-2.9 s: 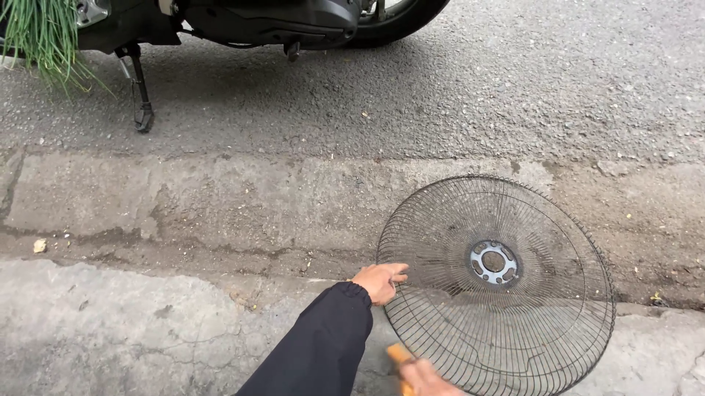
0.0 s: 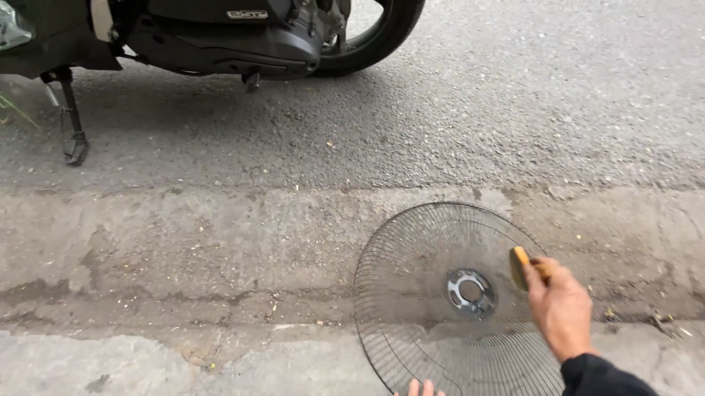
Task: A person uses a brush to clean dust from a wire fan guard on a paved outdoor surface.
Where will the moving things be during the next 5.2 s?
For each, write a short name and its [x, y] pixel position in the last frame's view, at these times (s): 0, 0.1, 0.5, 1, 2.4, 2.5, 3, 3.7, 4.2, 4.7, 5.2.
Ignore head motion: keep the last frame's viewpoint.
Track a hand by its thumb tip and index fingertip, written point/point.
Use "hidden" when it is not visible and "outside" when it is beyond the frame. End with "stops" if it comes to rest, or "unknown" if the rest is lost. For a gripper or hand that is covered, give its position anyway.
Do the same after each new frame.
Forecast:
round black wire fan guard: hidden [460, 299] [458, 299] [453, 297] [441, 294] [442, 294] [443, 295] [445, 297] [456, 301] stops
orange-handled brush: [527, 268] [474, 293] [580, 297] [516, 321] [498, 238] [473, 267] [465, 275] [436, 314] outside [534, 332] [548, 375]
right hand: [512, 269]/[515, 260] [477, 304]/[476, 293] [577, 314]/[567, 295] [536, 306]/[526, 310] [492, 256]/[485, 246] [481, 274]/[476, 268] [470, 273]/[470, 278] [442, 309]/[439, 314] outside [544, 348]/[539, 334] [556, 380]/[553, 371]

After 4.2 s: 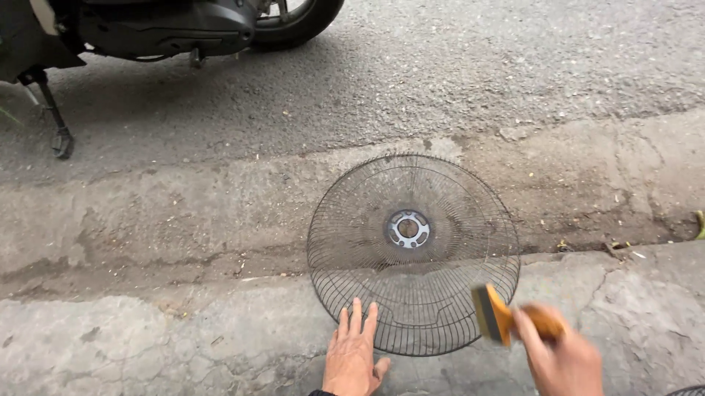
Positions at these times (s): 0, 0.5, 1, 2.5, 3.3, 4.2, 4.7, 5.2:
orange-handled brush: [507, 317] [452, 250] [474, 291] [428, 334] [433, 285] [411, 303] [375, 371] [446, 322]
left hand: [385, 359]/[372, 303] [389, 366]/[379, 303] [393, 371]/[379, 303] [382, 368]/[376, 307] [381, 371]/[377, 312] [245, 336]/[249, 294] outside outside
right hand: [517, 313]/[519, 308] [459, 261]/[458, 252] [478, 293]/[480, 288] [427, 312]/[432, 316] [420, 270]/[436, 271] [412, 303]/[415, 294] [384, 371]/[391, 379] [452, 314]/[452, 315]

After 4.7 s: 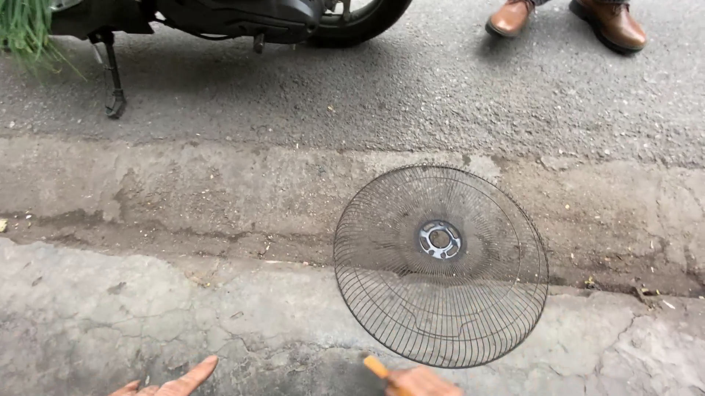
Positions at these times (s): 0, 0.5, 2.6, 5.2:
orange-handled brush: [383, 373] [465, 337] [436, 395] [498, 302]
left hand: [112, 392]/[158, 387] outside/[195, 383] [200, 385]/[213, 357] unknown
right hand: [393, 374]/[398, 383] [474, 331]/[472, 332] outside/[437, 391] [503, 301]/[493, 296]

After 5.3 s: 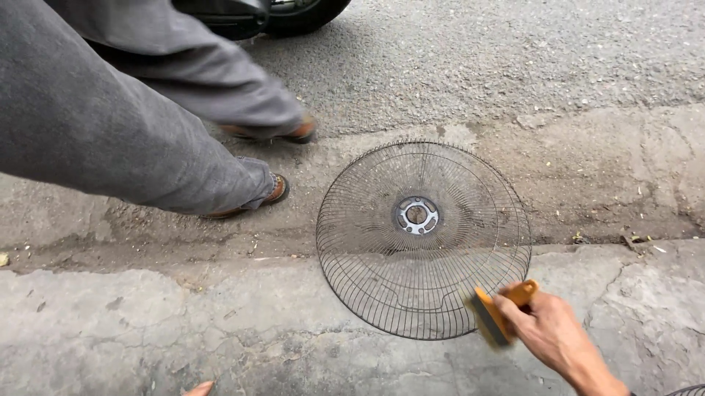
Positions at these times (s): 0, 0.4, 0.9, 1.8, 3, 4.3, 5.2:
round black wire fan guard: [420, 230] [420, 230] [420, 230] [422, 233] [426, 234] [453, 256] [452, 250]
orange-handled brush: [499, 311] [473, 262] [499, 258] [518, 355] [520, 354] [498, 380] [460, 311]
right hand: [497, 300]/[497, 307] [474, 259]/[470, 249] [501, 257]/[497, 257] [517, 351]/[516, 352] [520, 355]/[518, 353] [509, 373]/[502, 370] [463, 318]/[464, 310]

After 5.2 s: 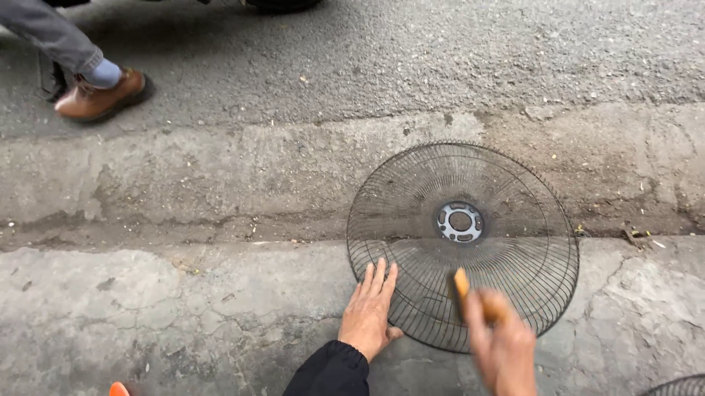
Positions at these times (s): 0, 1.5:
orange-handled brush: [467, 297] [519, 354]
left hand: [396, 333]/[395, 266] [426, 314]/[401, 262]
right hand: [470, 304]/[471, 296] [525, 352]/[520, 337]

